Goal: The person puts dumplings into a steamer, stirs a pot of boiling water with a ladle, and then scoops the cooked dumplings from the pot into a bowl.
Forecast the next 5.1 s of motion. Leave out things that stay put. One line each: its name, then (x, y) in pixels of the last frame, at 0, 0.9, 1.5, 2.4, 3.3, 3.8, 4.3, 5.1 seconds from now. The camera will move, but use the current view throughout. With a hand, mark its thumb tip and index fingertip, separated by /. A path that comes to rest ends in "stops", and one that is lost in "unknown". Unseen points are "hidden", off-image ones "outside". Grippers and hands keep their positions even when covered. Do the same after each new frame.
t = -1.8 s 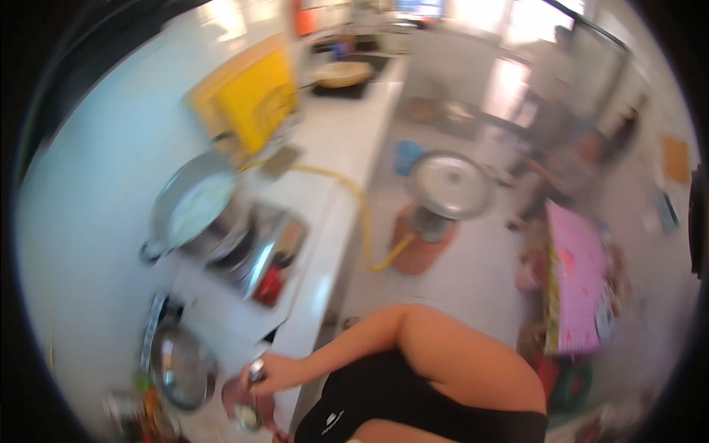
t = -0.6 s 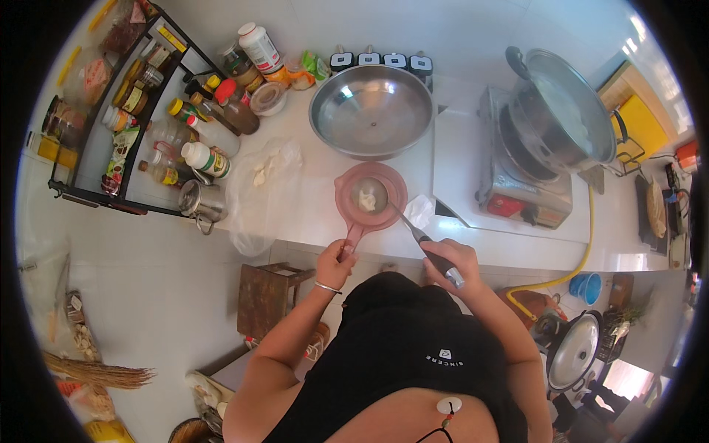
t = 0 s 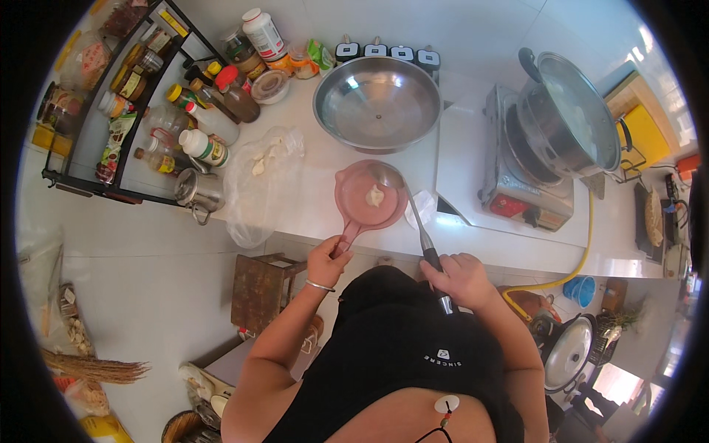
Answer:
steel ladle with dark wooden handle: (421, 228) (408, 226) (405, 209) (398, 207) hidden hidden hidden hidden
cooked white dumpling: (374, 196) (357, 206) (355, 188) (359, 187) hidden hidden hidden hidden
left hand: (350, 254)/(345, 239) (348, 251)/(342, 236) (337, 236)/(340, 233) (338, 256)/(338, 264) (443, 325)/(437, 321) (571, 392)/(578, 388) (623, 397)/(630, 381) unknown
right hand: (437, 279)/(427, 265) (430, 253)/(432, 237) (431, 244)/(441, 217) (434, 269)/(435, 261) (519, 388)/(519, 382) (543, 431)/(546, 426) outside/(548, 442) (604, 402)/(603, 401)

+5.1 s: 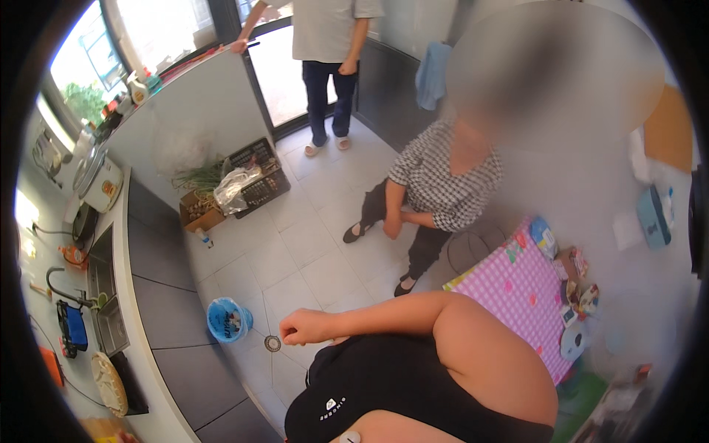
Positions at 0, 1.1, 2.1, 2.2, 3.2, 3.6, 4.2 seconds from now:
right hand: (290, 341)/(292, 341) (120, 224)/(121, 226) unknown

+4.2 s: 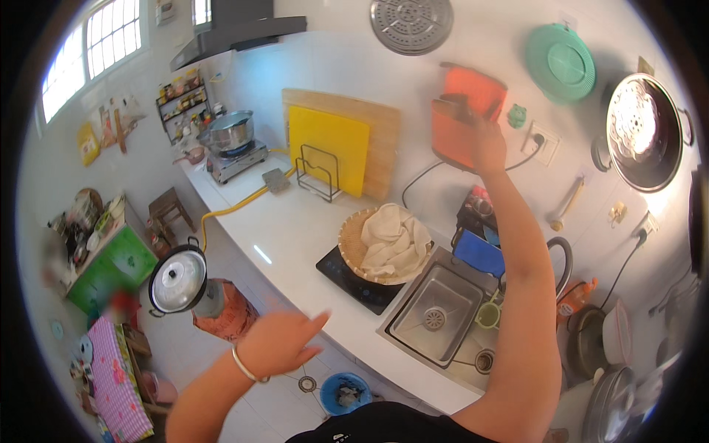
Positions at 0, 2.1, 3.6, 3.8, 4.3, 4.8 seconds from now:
pair of black chopsticks: hidden hidden (120, 397) (100, 336) (101, 244) (122, 203)
dark translucent lid of orange chopstick holder: (462, 111) hidden (470, 99) (470, 99) (470, 99) hidden
left hand: (318, 353)/(325, 316) outside (120, 394)/(126, 398) (104, 357)/(107, 362) (100, 293)/(103, 294) (107, 269)/(109, 273)
right hand: (480, 132)/(480, 115) (292, 271)/(290, 272) (89, 359)/(85, 357) (102, 351)/(96, 350) (98, 245)/(97, 242) (122, 203)/(121, 201)

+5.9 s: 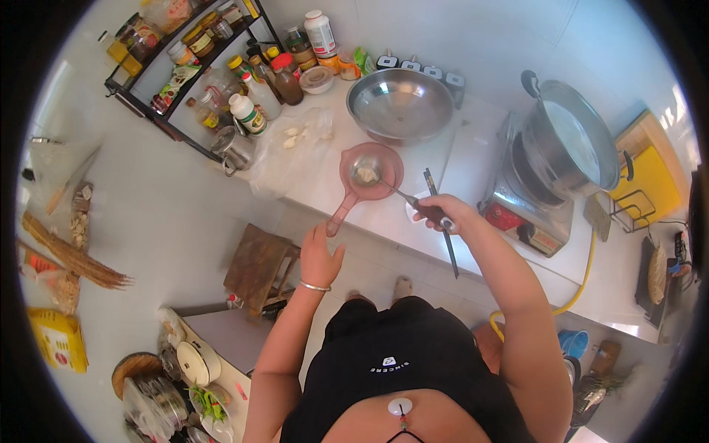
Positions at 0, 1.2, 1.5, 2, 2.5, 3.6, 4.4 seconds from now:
steel ladle with dark wooden handle: (403, 195) (337, 178) (327, 177) (337, 186) (340, 192) (324, 187) (321, 191)
pair of black chopsticks: (442, 223) (428, 193) (423, 182) (400, 193) stops
left hand: (343, 246)/(327, 225) (347, 189)/(346, 179) (324, 180)/(325, 175) (332, 201)/(339, 189) (335, 213)/(344, 197) (316, 200)/(317, 187) (310, 198)/(313, 188)
right hand: (422, 197)/(420, 206) (416, 174)/(419, 189) (428, 173)/(422, 180) (397, 190)/(396, 188) stops

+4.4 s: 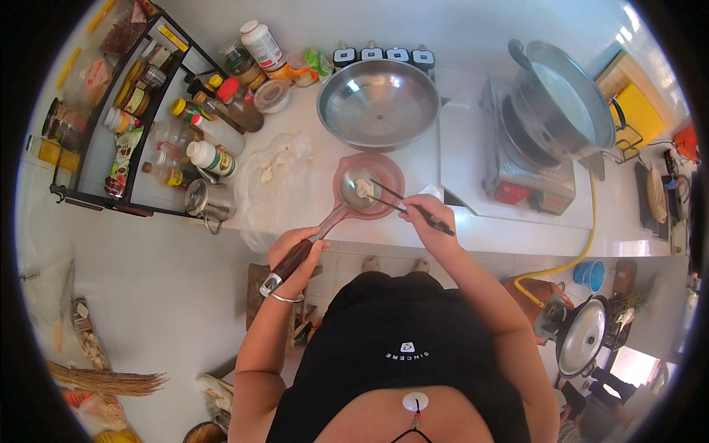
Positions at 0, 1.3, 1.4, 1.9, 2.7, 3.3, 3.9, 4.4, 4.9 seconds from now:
steel ladle with dark wooden handle: (325, 230) (331, 232) (330, 233) (329, 230) (331, 220) (327, 222) (289, 210) (284, 271) (305, 284)
cooked white dumpling: (364, 188) (363, 185) (362, 186) (360, 188) (369, 183) (385, 181) (377, 188) (412, 315) (422, 324)
pair of black chopsticks: (411, 209) (398, 206) (398, 207) (395, 206) (422, 192) (438, 194) (446, 188) (490, 281) (512, 294)
left hand: (317, 243)/(316, 231) (329, 246)/(328, 234) (329, 246)/(328, 234) (326, 245)/(326, 234) (328, 232)/(326, 222) (321, 250)/(329, 231) (257, 234)/(262, 219) (129, 304)/(136, 279) (144, 311)/(149, 279)
right hand: (408, 208)/(406, 202) (394, 204)/(393, 199) (392, 207)/(392, 200) (389, 207)/(388, 200) (431, 182)/(421, 185) (456, 185)/(443, 188) (479, 178)/(458, 179) (570, 216)/(542, 229) (579, 233)/(558, 249)

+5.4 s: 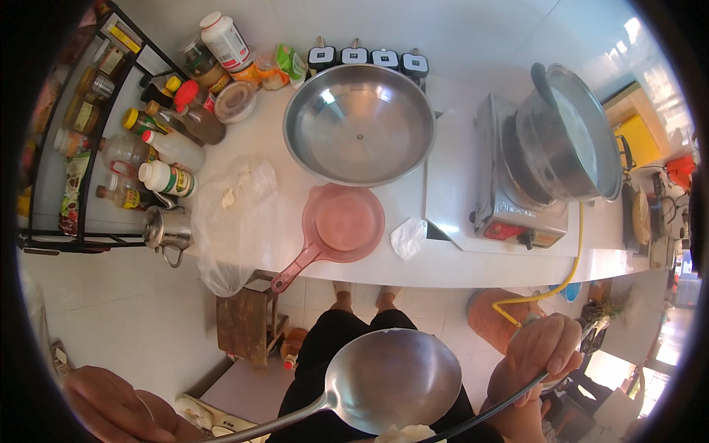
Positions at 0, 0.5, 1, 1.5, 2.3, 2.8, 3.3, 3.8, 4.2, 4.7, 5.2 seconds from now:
steel ladle with dark wooden handle: (282, 422) (279, 415) (252, 384) (242, 388) outside (274, 434) (210, 345) (223, 293) (252, 273) (281, 271) (343, 321)
cooked white dumpling: (408, 435) (394, 420) (384, 310) (390, 291) (418, 423) hidden hidden hidden hidden hidden hidden
pair of black chopsticks: (493, 410) (493, 381) (480, 307) (483, 294) (501, 361) (499, 385) (384, 252) (359, 243) (357, 251) stops
right hand: (587, 350)/(555, 366) (575, 341)/(546, 350) (540, 296)/(511, 295) (535, 282)/(511, 282) (562, 310)/(535, 323) (542, 327)/(513, 364) (392, 266)/(383, 254) (370, 261)/(355, 247) (382, 255)/(366, 237) (521, 267)/(522, 267) (498, 322)/(498, 320)

